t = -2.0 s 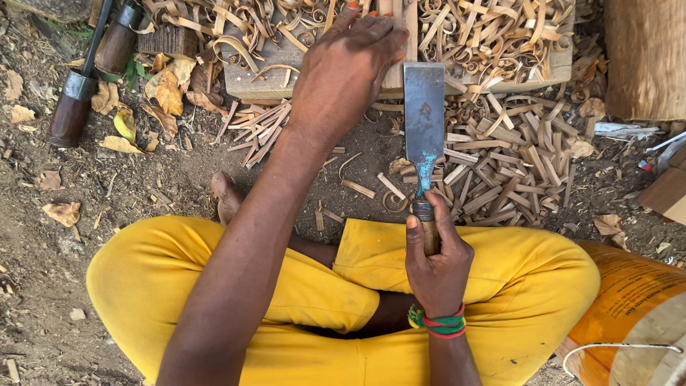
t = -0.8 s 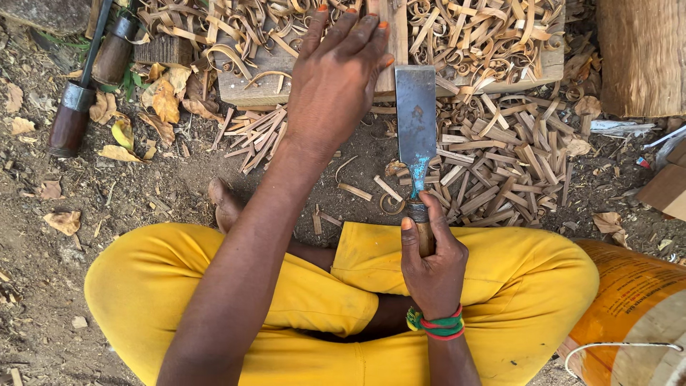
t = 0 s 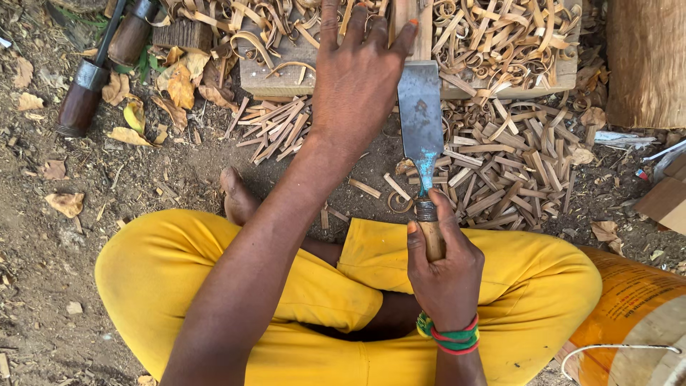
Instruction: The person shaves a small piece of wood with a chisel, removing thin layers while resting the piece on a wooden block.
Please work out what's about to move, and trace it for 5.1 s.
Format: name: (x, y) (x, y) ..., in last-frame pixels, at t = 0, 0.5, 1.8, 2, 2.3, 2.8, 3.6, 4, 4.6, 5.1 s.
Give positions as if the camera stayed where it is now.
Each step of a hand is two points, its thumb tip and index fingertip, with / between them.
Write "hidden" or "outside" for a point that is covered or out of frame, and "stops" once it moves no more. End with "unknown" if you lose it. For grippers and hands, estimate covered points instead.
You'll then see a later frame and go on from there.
wide chisel with blue-stained blade: (424, 158) (422, 154) (422, 153) (422, 153) (429, 150) (434, 147) (410, 94) (452, 129) (436, 152) (428, 152)
left hand: (377, 63)/(409, 24) (378, 61)/(409, 19) (379, 65)/(410, 20) (376, 63)/(408, 22) (376, 65)/(408, 20) (387, 70)/(413, 22) (417, 69)/(421, 51) (340, 78)/(375, 42) (377, 72)/(418, 33) (378, 74)/(417, 34)
right hand: (412, 223)/(434, 191) (410, 221)/(431, 188) (411, 221)/(431, 190) (411, 221)/(432, 190) (425, 212)/(442, 187) (434, 210)/(443, 182) (401, 143)/(410, 111) (430, 181)/(448, 145) (424, 215)/(444, 186) (419, 212)/(436, 183)

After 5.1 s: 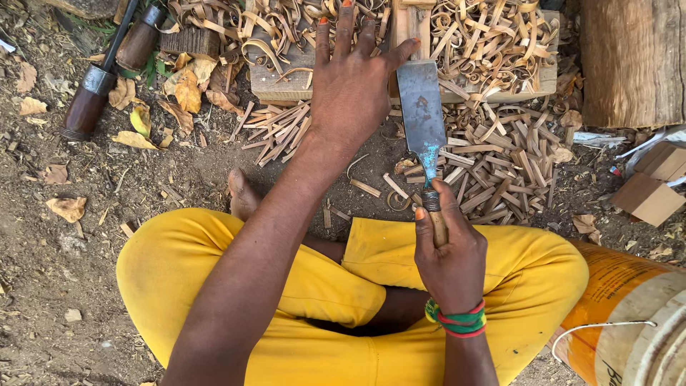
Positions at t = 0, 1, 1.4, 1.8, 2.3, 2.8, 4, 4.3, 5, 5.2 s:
wide chisel with blue-stained blade: (427, 152) (428, 150) (427, 149) (422, 136) (414, 104) (453, 150) (421, 154) (422, 152) (416, 154) (416, 154)
left hand: (376, 80)/(413, 43) (371, 78)/(411, 41) (377, 77)/(414, 38) (419, 131)/(423, 89) (407, 96)/(425, 56) (388, 79)/(416, 48) (378, 75)/(412, 43) (376, 79)/(411, 46) (385, 85)/(410, 47) (384, 84)/(411, 45)
right hand: (419, 208)/(435, 180) (420, 208)/(437, 180) (418, 208)/(434, 175) (415, 196)/(428, 159) (399, 157)/(420, 121) (435, 208)/(455, 182) (411, 216)/(429, 188) (411, 213)/(431, 187) (406, 215)/(423, 186) (406, 214)/(423, 185)

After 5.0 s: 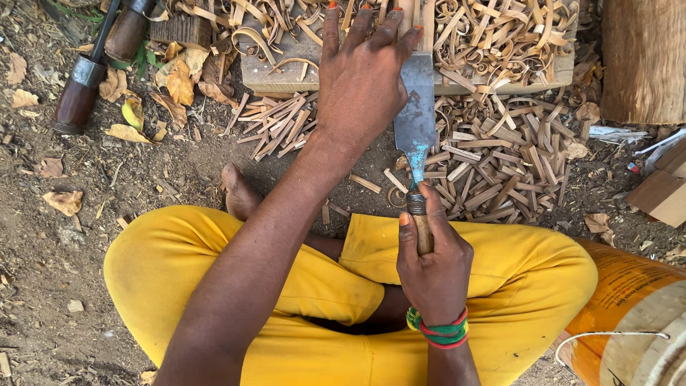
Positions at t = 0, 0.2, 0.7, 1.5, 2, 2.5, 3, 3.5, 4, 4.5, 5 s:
wide chisel with blue-stained blade: (416, 149) (415, 149) (416, 149) (418, 147) (415, 96) (473, 136) (436, 158) (435, 156) (429, 149) (425, 149) (420, 151)
left hand: (386, 75)/(412, 33) (385, 73)/(413, 31) (381, 69)/(412, 31) (405, 94)/(423, 64) (417, 86)/(426, 44) (375, 45)/(396, 8) (384, 62)/(414, 33) (400, 55)/(414, 40) (386, 62)/(414, 35) (383, 63)/(414, 36) (391, 75)/(414, 35)
right hand: (404, 213)/(422, 183) (404, 212)/(423, 182) (404, 212)/(422, 182) (404, 218)/(419, 184) (401, 164)/(418, 123) (447, 200)/(463, 173) (424, 215)/(441, 190) (419, 215)/(438, 187) (415, 213)/(437, 182) (412, 214)/(431, 183) (409, 213)/(429, 184)

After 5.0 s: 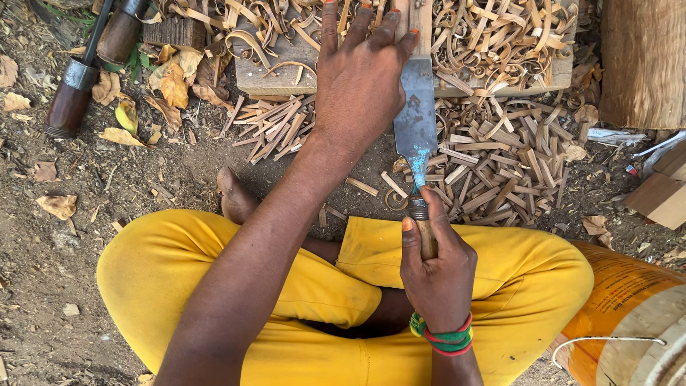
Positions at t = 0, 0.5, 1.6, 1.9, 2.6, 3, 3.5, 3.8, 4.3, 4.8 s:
wide chisel with blue-stained blade: (417, 154) (418, 153) (428, 150) (416, 155) (466, 142) (436, 163) (429, 158) (427, 157) (434, 161) (625, 199)
small thin wooden strip: (414, 23) (413, 22) (415, 24) (413, 24) (414, 24) (403, 12) (397, 26) hidden hidden hidden
left hand: (388, 76)/(411, 36) (382, 71)/(411, 37) (383, 69)/(410, 33) (417, 137)/(418, 96) (392, 64)/(421, 30) (398, 19)/outside (393, 2)/outside (373, 55)/(377, 50) (287, 96)/(306, 78) (342, 111)/(350, 103)
right hand: (406, 217)/(425, 188) (407, 218)/(426, 190) (422, 215)/(435, 187) (410, 216)/(420, 185) (444, 197)/(455, 167) (421, 224)/(434, 198) (417, 216)/(430, 192) (414, 210)/(430, 185) (422, 220)/(436, 189) (564, 236)/(593, 228)

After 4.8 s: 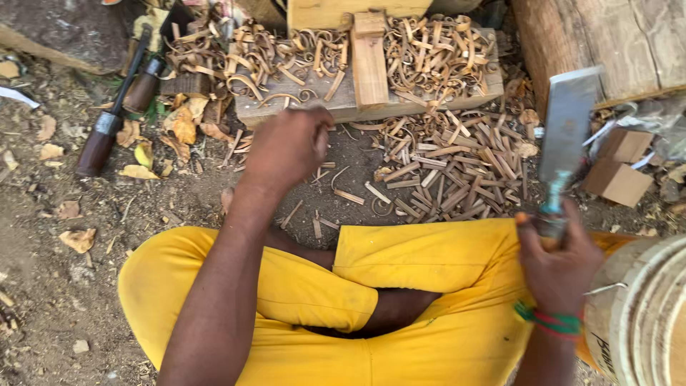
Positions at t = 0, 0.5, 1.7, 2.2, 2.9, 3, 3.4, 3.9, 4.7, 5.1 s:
wide chisel with blue-stained blade: (561, 172) (548, 161) (515, 161) (514, 160) (503, 161) (494, 164) (468, 169) (463, 170) (499, 161) (583, 182)
small thin wooden strip: hidden hidden hidden hidden (354, 64) (355, 83) hidden hidden hidden hidden
left hand: (323, 132)/(329, 126) (374, 177)/(385, 169) (405, 181)/(412, 173) (418, 182)/(419, 172) (354, 86)/(351, 66) (364, 85)/(361, 68) (367, 88)/(366, 74) (377, 78)/(380, 64) (276, 90)/(287, 86) (303, 95)/(315, 84)
right hand: (522, 212)/(544, 201) (511, 205)/(523, 211) (494, 203)/(518, 196) (493, 202)/(515, 196) (488, 207)/(508, 203) (485, 208)/(505, 206) (476, 210)/(496, 202) (472, 212)/(496, 201) (489, 204)/(511, 199) (537, 230)/(547, 233)

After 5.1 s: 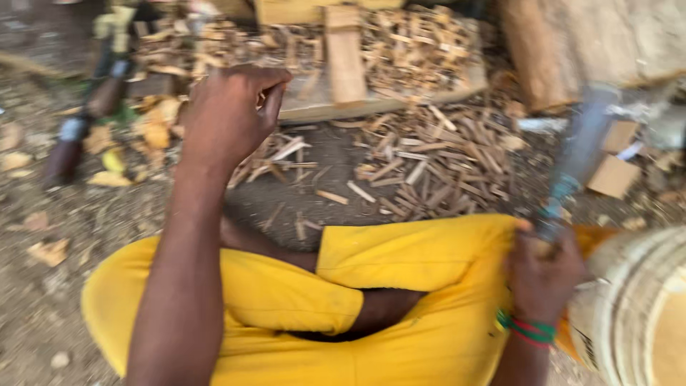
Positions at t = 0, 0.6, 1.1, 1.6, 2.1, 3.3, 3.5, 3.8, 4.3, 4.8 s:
wide chisel with blue-stained blade: (568, 175) (532, 170) (526, 168) (521, 167) (519, 166) (523, 169) (526, 169) (537, 171) (559, 174) (555, 172)
left hand: (276, 93)/(288, 81) (388, 180)/(398, 176) (382, 194)/(413, 186) (391, 173)/(410, 169) (385, 170)/(403, 169) (390, 174)/(409, 170) (392, 173)/(411, 169) (410, 174)/(417, 173) (424, 176)/(443, 166) (445, 182)/(461, 157)
right hand: (522, 225)/(532, 228) (498, 211)/(521, 208) (494, 211)/(520, 204) (491, 211)/(517, 205) (489, 210)/(516, 207) (492, 212)/(519, 207) (493, 213)/(521, 208) (500, 213)/(524, 207) (512, 215)/(531, 206) (510, 214)/(531, 204)

